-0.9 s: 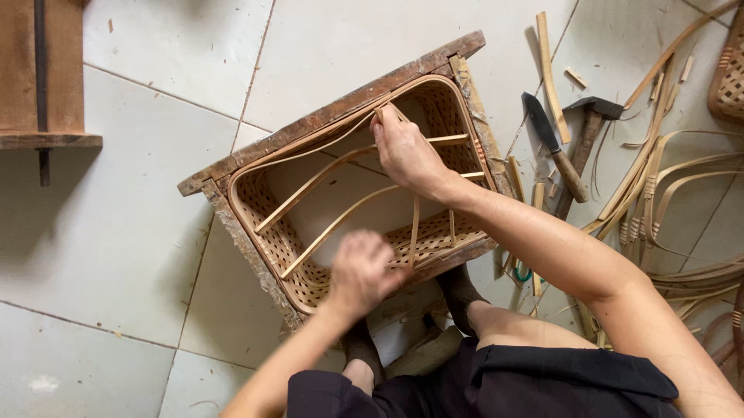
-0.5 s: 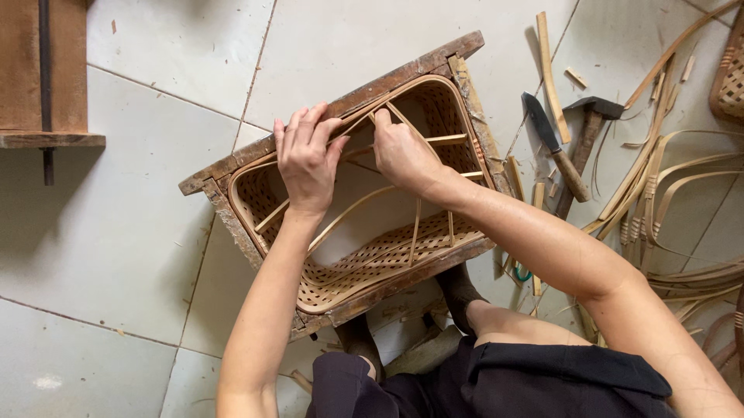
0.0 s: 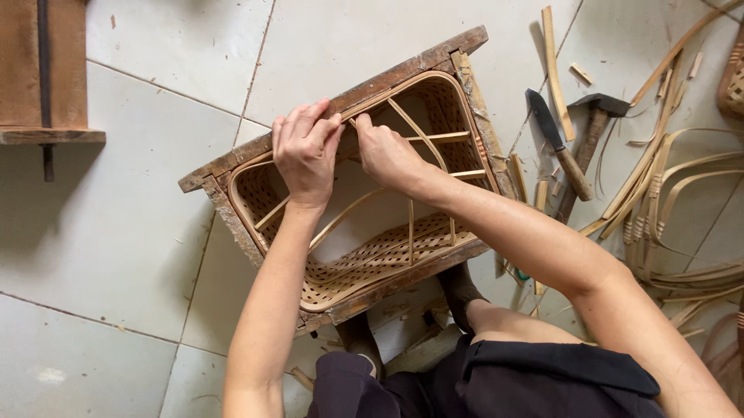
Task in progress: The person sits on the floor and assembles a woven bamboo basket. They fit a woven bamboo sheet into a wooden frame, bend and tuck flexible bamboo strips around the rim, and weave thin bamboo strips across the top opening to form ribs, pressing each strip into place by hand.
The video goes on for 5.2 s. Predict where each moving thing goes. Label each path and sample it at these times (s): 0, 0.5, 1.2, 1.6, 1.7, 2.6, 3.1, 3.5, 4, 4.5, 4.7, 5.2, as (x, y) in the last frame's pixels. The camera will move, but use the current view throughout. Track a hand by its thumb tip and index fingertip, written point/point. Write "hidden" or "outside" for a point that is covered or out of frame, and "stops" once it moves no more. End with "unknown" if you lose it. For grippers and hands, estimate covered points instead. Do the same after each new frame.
thin bamboo rib strip: (410, 206) (398, 174) stops
thin bamboo rib strip: (518, 183) (517, 192) (413, 206) (384, 217) (384, 217) (386, 216) (374, 191) stops
flat pale bamboo strip: (541, 200) (541, 200) (541, 200) (541, 200) (541, 200) (541, 200) (541, 200) (541, 200) (536, 241) (563, 191) (539, 174) (543, 183)
flexible bamboo rim strip: (339, 123) (309, 145) (309, 145) (309, 145) (309, 145) (314, 131) (292, 144) (289, 140) (298, 146) (302, 140) stops
left hand: (339, 122)/(335, 118) (377, 284)/(363, 262) (381, 297)/(371, 277) (385, 289)/(365, 275) (365, 242)/(347, 229) (316, 132)/(309, 129) (285, 154)/(278, 142) (280, 149)/(276, 142) (283, 156)/(274, 148) (283, 154)/(276, 144) (286, 152)/(278, 143) (289, 146)/(282, 142)
right hand: (365, 141)/(367, 136) (517, 166)/(527, 165) (405, 110)/(392, 108) (352, 137)/(347, 139) (350, 141)/(347, 138) (350, 155)/(347, 143) (306, 134)/(283, 103) (300, 133)/(284, 108) (530, 178)/(545, 175) (544, 142)/(561, 130) (512, 181)/(522, 175) (588, 54)/(568, 53)

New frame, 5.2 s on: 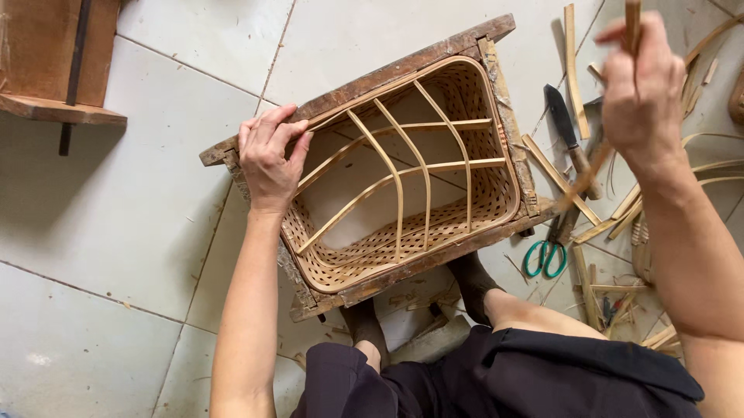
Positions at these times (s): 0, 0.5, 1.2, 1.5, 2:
brownish bamboo rib strip: (604, 149) (377, 201) (389, 216) (383, 216) (379, 220)
flexible bamboo rim strip: (325, 122) (321, 121) (315, 119) (314, 120) (310, 125)
right hand: (616, 50)/(595, 49) (340, 130)/(338, 130) (356, 149)/(354, 143) (346, 144)/(346, 137) (341, 146)/(339, 139)

